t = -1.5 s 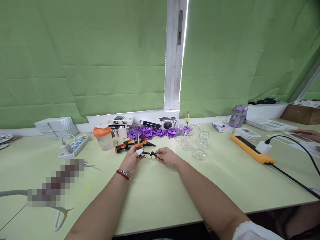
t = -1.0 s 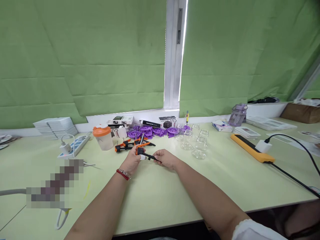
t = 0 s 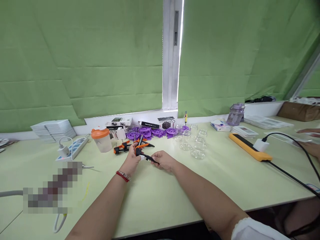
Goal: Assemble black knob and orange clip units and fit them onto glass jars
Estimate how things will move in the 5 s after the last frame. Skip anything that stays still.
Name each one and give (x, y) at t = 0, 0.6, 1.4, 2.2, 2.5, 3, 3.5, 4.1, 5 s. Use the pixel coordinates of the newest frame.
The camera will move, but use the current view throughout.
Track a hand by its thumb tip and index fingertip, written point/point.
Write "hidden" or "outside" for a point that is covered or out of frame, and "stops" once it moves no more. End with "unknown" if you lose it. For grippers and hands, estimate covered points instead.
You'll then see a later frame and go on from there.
black knob unit with orange clip: (139, 151) (140, 146) (144, 148) (144, 148) (143, 148) (145, 148) (142, 149) (142, 162) (144, 167)
black plastic stem piece: (154, 161) (150, 162) (152, 162) (153, 161) (152, 162) (153, 161) (150, 159) (141, 156) (143, 160)
left hand: (145, 156)/(139, 144) (149, 157)/(140, 141) (154, 166)/(143, 140) (155, 164)/(146, 142) (155, 164)/(144, 141) (153, 163)/(146, 143) (152, 161)/(143, 141) (143, 151)/(144, 155) (146, 155)/(151, 161)
right hand: (150, 158)/(150, 161) (146, 157)/(148, 162) (147, 155)/(146, 160) (148, 154)/(146, 159) (148, 154)/(145, 158) (148, 154)/(146, 157) (153, 151)/(152, 152) (151, 159)/(149, 160) (148, 157)/(147, 157)

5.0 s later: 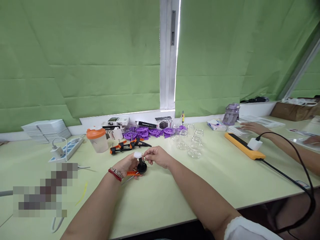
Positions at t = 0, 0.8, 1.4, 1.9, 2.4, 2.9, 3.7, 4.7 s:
right hand: (144, 157)/(143, 158) (143, 163)/(143, 160) (142, 166)/(143, 161) stops

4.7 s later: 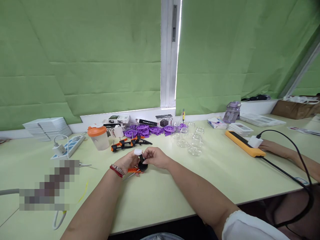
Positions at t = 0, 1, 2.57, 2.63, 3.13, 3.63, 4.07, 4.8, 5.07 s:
black knob unit with orange clip: (142, 166) (142, 166) (138, 144) (142, 144) (139, 154) (140, 155) (153, 138) (151, 141) (151, 140)
black plastic stem piece: (141, 158) (140, 158) (146, 151) (149, 152) (148, 155) (149, 156) (160, 140) (159, 143) (160, 143)
right hand: (143, 165)/(146, 158) (142, 164)/(144, 158) (148, 141)/(144, 154) (146, 144)/(145, 155) (148, 157)/(150, 159) (148, 159)/(148, 157) (161, 141)/(161, 143) (161, 143)/(159, 143) (155, 144)/(153, 137)

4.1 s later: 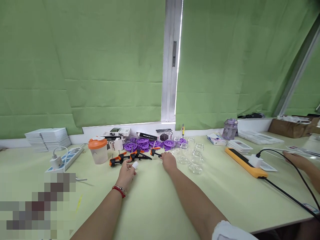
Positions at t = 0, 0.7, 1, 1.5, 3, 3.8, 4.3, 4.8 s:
black knob unit with orange clip: (154, 153) (152, 155) (152, 155) (152, 156) (158, 167) (156, 166) (158, 165) (147, 162)
black plastic stem piece: (161, 155) (159, 158) (160, 158) (163, 159) (171, 170) (169, 169) (168, 168) (156, 165)
bunch of black and orange clip units: (128, 158) (128, 158) (130, 157) (134, 155) (138, 172) stops
left hand: (138, 163)/(133, 161) (136, 165)/(132, 161) (134, 162)/(128, 156) (130, 161)/(128, 155) (136, 181)/(134, 171) (135, 180)/(132, 168) (135, 180)/(131, 166) (136, 170)/(136, 161)
right hand: (161, 156)/(161, 158) (161, 159)/(159, 158) (155, 159)/(154, 152) (141, 162)/(142, 154) (151, 175)/(147, 168) (154, 179)/(154, 160) (168, 171)/(167, 171) (159, 166)/(157, 165)

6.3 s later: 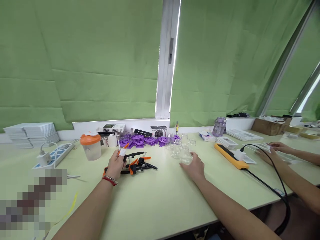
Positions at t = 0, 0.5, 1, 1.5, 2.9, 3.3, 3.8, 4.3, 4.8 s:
black knob unit with orange clip: (125, 155) (124, 156) (129, 159) (135, 161) (134, 164) stops
black plastic stem piece: (138, 153) (138, 154) (144, 158) (148, 160) (148, 165) stops
clear glass jar: (183, 155) (158, 152) (154, 159) (152, 162) (149, 163) stops
left hand: (125, 149)/(125, 153) (125, 149)/(125, 155) (128, 150)/(130, 156) (136, 155)/(136, 163) stops
right hand: (182, 162)/(190, 153) (165, 158)/(160, 144) (159, 166)/(156, 152) (157, 169)/(153, 154) (155, 168)/(156, 154) (155, 167)/(156, 155) (158, 157)/(156, 154) (156, 167)/(155, 152) (155, 169)/(155, 154)

